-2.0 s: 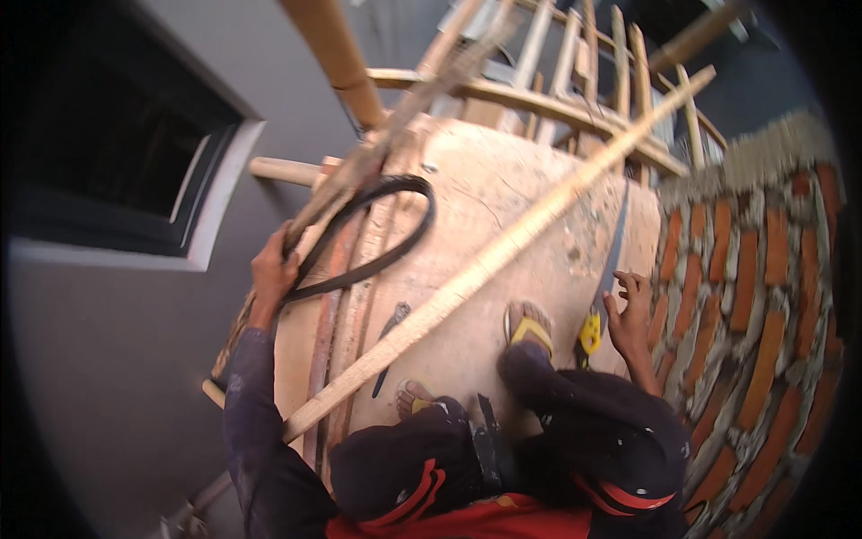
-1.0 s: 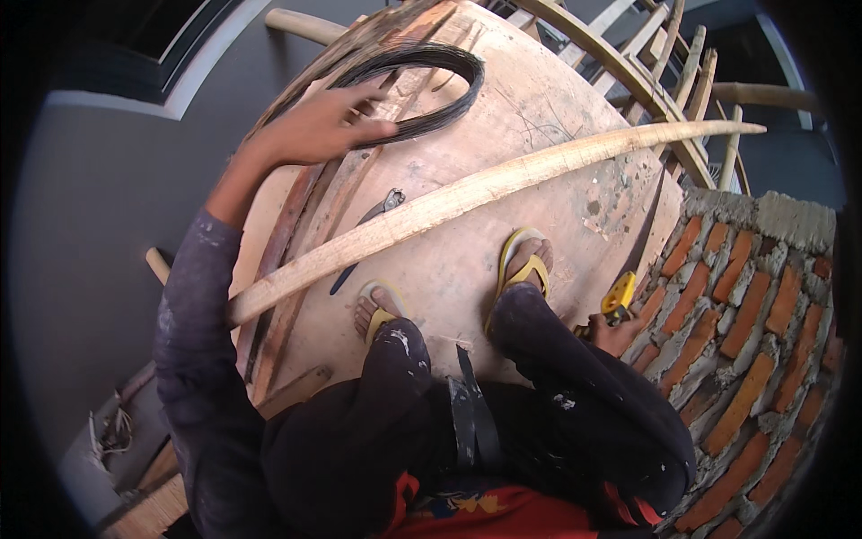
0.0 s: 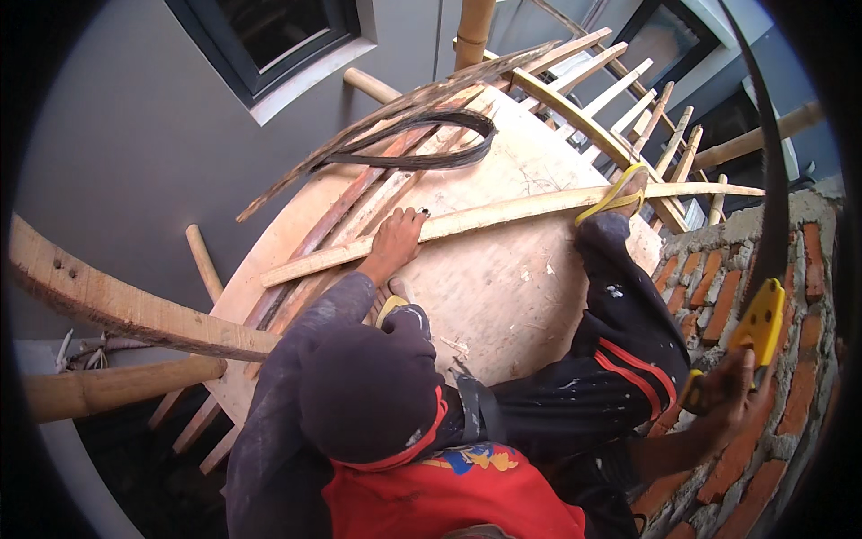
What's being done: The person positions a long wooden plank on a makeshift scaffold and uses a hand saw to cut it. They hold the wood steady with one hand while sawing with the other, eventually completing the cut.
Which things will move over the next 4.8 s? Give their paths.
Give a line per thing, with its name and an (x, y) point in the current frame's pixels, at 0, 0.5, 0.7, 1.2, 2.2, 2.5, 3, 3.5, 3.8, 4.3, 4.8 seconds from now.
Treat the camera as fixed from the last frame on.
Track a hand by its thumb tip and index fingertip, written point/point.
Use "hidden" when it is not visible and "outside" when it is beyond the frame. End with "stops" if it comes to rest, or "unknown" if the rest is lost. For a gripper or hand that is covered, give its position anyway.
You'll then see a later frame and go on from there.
hand saw with yellow handle: (772, 256) (556, 225) (567, 224) (586, 225) (621, 201) (623, 211) (641, 216) (658, 220) (635, 200) (603, 227) (605, 223)
long pale wooden plank: (505, 212) (480, 206) (498, 197) (486, 203) (486, 203) (486, 203) (486, 203) (486, 203) (486, 203) (486, 203) (499, 197)
looped bundle of black wire: (415, 140) (415, 140) (415, 140) (426, 144) (434, 87) (372, 46) (86, 365) (180, 448) (244, 441) (259, 406) hidden
left hand: (415, 242)/(419, 219) (427, 228)/(418, 213) (423, 207)/(420, 203) (398, 188)/(411, 137) (423, 119)/(405, 104) (390, 142)/(354, 130) (156, 471)/(178, 452) (207, 469)/(207, 472) (262, 450)/(265, 460) (284, 431)/(277, 437) (442, 226)/(431, 198)
right hand: (748, 348)/(743, 338) (568, 288)/(574, 264) (575, 291)/(585, 269) (592, 284)/(602, 269) (629, 276)/(638, 260) (613, 257)/(609, 255) (579, 215)/(577, 208) (645, 244)/(642, 233) (643, 272)/(637, 270) (610, 287)/(621, 272) (607, 287)/(619, 269)

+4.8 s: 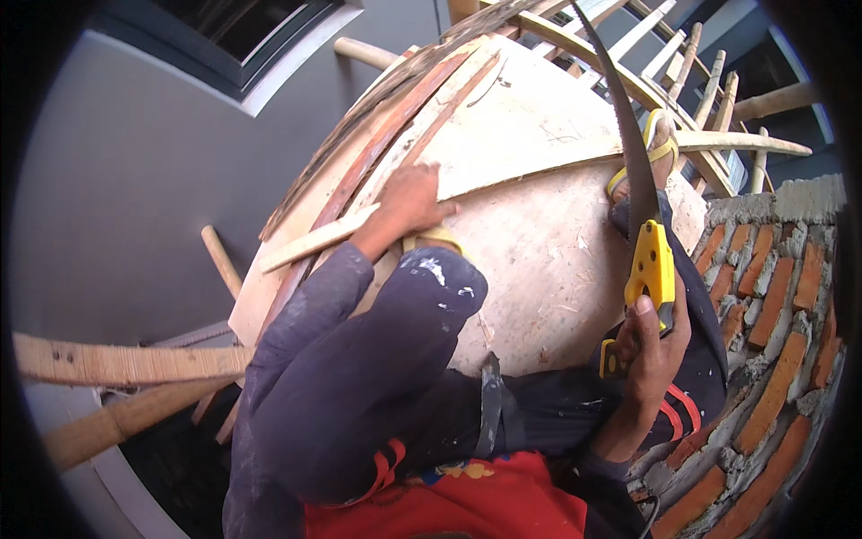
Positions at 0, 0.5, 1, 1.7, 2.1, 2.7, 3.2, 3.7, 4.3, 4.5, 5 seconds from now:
hand saw with yellow handle: (644, 205) (585, 196) (531, 208) (564, 191) (510, 181) (515, 245) (514, 259) (514, 263) (510, 247) (511, 258) (514, 264)
long pale wooden plank: (512, 166) (491, 158) (481, 171) (512, 155) (491, 161) stops
left hand: (450, 204)/(434, 172) (440, 171)/(441, 167) (449, 192)/(442, 170) (446, 190)/(435, 163) (465, 185)/(450, 159) (467, 165)/(442, 180) (480, 157)/(441, 178) (478, 159)/(440, 181) (462, 193)/(444, 162) (447, 191)/(438, 164) (447, 188)/(440, 160)
right hand: (645, 294)/(661, 262) (592, 281)/(614, 248) (538, 286)/(561, 251) (552, 274)/(576, 235) (515, 266)/(538, 229) (523, 307)/(536, 275) (519, 321)/(536, 287) (532, 314)/(536, 286) (524, 296)/(527, 269) (527, 309)/(529, 282) (528, 310)/(530, 283)

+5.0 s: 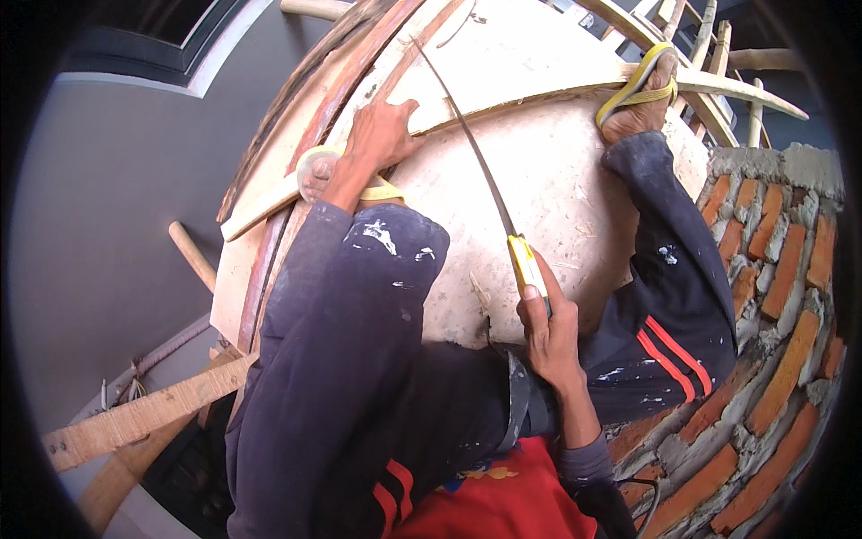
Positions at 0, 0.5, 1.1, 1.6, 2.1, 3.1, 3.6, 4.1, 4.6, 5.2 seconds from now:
hand saw with yellow handle: (509, 225) (509, 230) (497, 191) (494, 182) (493, 179) (516, 225) (493, 191) (494, 185) (510, 220) (497, 187)
left hand: (421, 140)/(410, 109) (417, 139)/(405, 106) (420, 135)/(411, 103) (423, 135)/(408, 99) (411, 131)/(398, 103) (405, 124)/(404, 104) (414, 129)/(407, 102) (411, 126)/(402, 99) (441, 83)/(411, 95) (444, 88)/(400, 108)
right hand: (530, 280)/(529, 245) (531, 289)/(529, 254) (520, 247)/(520, 217) (518, 243)/(520, 211) (516, 238)/(516, 210) (537, 280)/(534, 245) (517, 249)/(518, 215) (512, 242)/(514, 204) (532, 284)/(535, 242) (525, 245)/(522, 213)

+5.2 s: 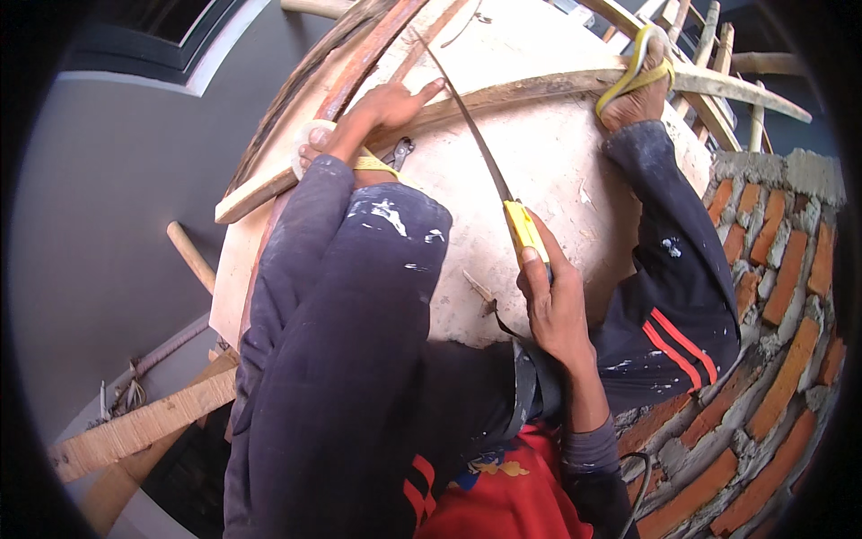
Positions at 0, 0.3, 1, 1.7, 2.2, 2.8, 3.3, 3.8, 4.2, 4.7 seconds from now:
hand saw with yellow handle: (504, 191) (512, 209) (530, 237) (509, 212) (496, 209) (497, 202) (513, 236) (511, 229) (515, 233) (510, 219)
long pale wooden plank: (478, 97) (482, 94) (480, 92) (479, 94) (479, 83) (475, 79) (482, 82) (475, 80) (475, 81) (479, 88)
left hand: (448, 88)/(402, 107) (447, 90)/(402, 101) (449, 114)/(396, 113) (425, 124)/(409, 104) (420, 119)/(406, 99) (415, 119)/(397, 100) (412, 117)/(397, 110) (411, 117)/(393, 101) (410, 117)/(394, 107) (424, 120)/(406, 83)
right hand: (532, 252)/(528, 218) (537, 272)/(535, 233) (551, 300)/(547, 263) (536, 274)/(535, 239) (521, 273)/(522, 231) (518, 267)/(520, 223) (528, 291)/(530, 251) (525, 296)/(529, 254) (533, 302)/(535, 257) (531, 285)/(532, 244)

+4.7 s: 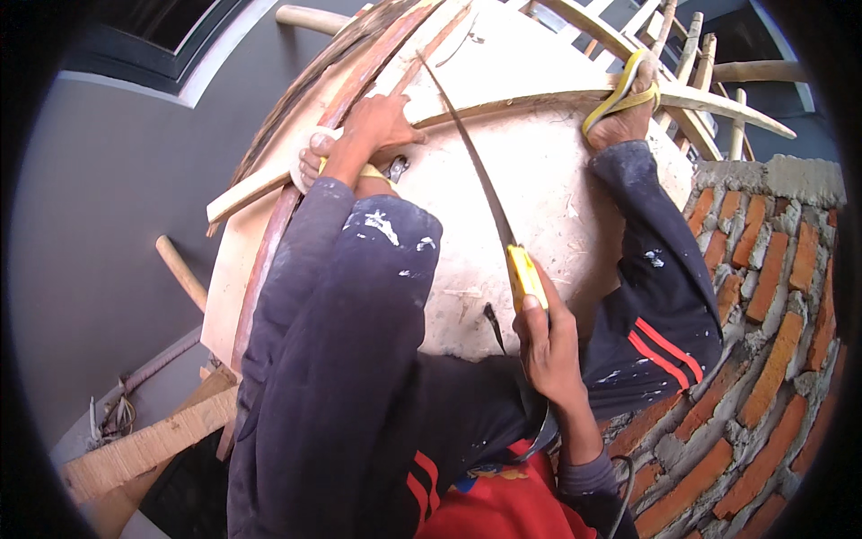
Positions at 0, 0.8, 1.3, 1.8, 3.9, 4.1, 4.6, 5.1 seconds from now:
hand saw with yellow handle: (506, 234) (496, 198) (484, 186) (483, 193) (481, 175) (496, 218) (475, 171) (475, 169)
left hand: (419, 139)/(401, 103) (429, 119)/(409, 109) (398, 121)/(399, 103) (398, 130)/(398, 100) (397, 126)/(395, 101) (393, 121)/(392, 101) (406, 130)/(398, 99) (397, 130)/(388, 100)
right hand: (529, 295)/(527, 257) (510, 256)/(513, 221) (504, 239)/(504, 209) (500, 251)/(503, 219) (499, 234)/(499, 206) (514, 275)/(514, 238) (499, 228)/(501, 197) (498, 225)/(499, 194)

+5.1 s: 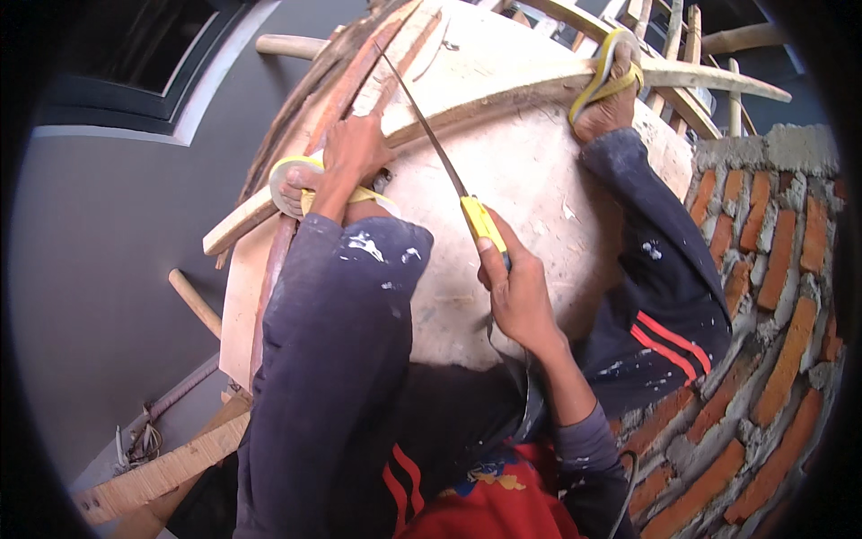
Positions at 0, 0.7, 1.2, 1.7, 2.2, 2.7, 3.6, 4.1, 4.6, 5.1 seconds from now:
hand saw with yellow handle: (459, 187) (502, 243) (477, 200) (465, 179) (469, 175) (473, 210) (529, 156) (529, 150) (524, 176) (511, 177)
long pale wooden plank: (444, 113) (454, 112) (457, 112) (460, 113) (464, 114) (447, 107) (472, 89) (472, 89) (472, 89) (472, 79)
left hand: (386, 150)/(374, 120) (384, 144)/(383, 123) (385, 141)/(386, 118) (390, 145)/(391, 125) (390, 142)/(392, 126) (375, 143)/(380, 93) (616, 372)/(652, 320) outside (650, 465)/(683, 430) (399, 128)/(375, 89)
right hand: (485, 243)/(487, 210) (529, 306)/(528, 270) (501, 260)/(502, 231) (495, 239)/(496, 211) (490, 227)/(492, 201) (500, 267)/(505, 229) (585, 229)/(596, 183) (579, 194)/(571, 159) (562, 258)/(559, 215) (537, 265)/(543, 216)

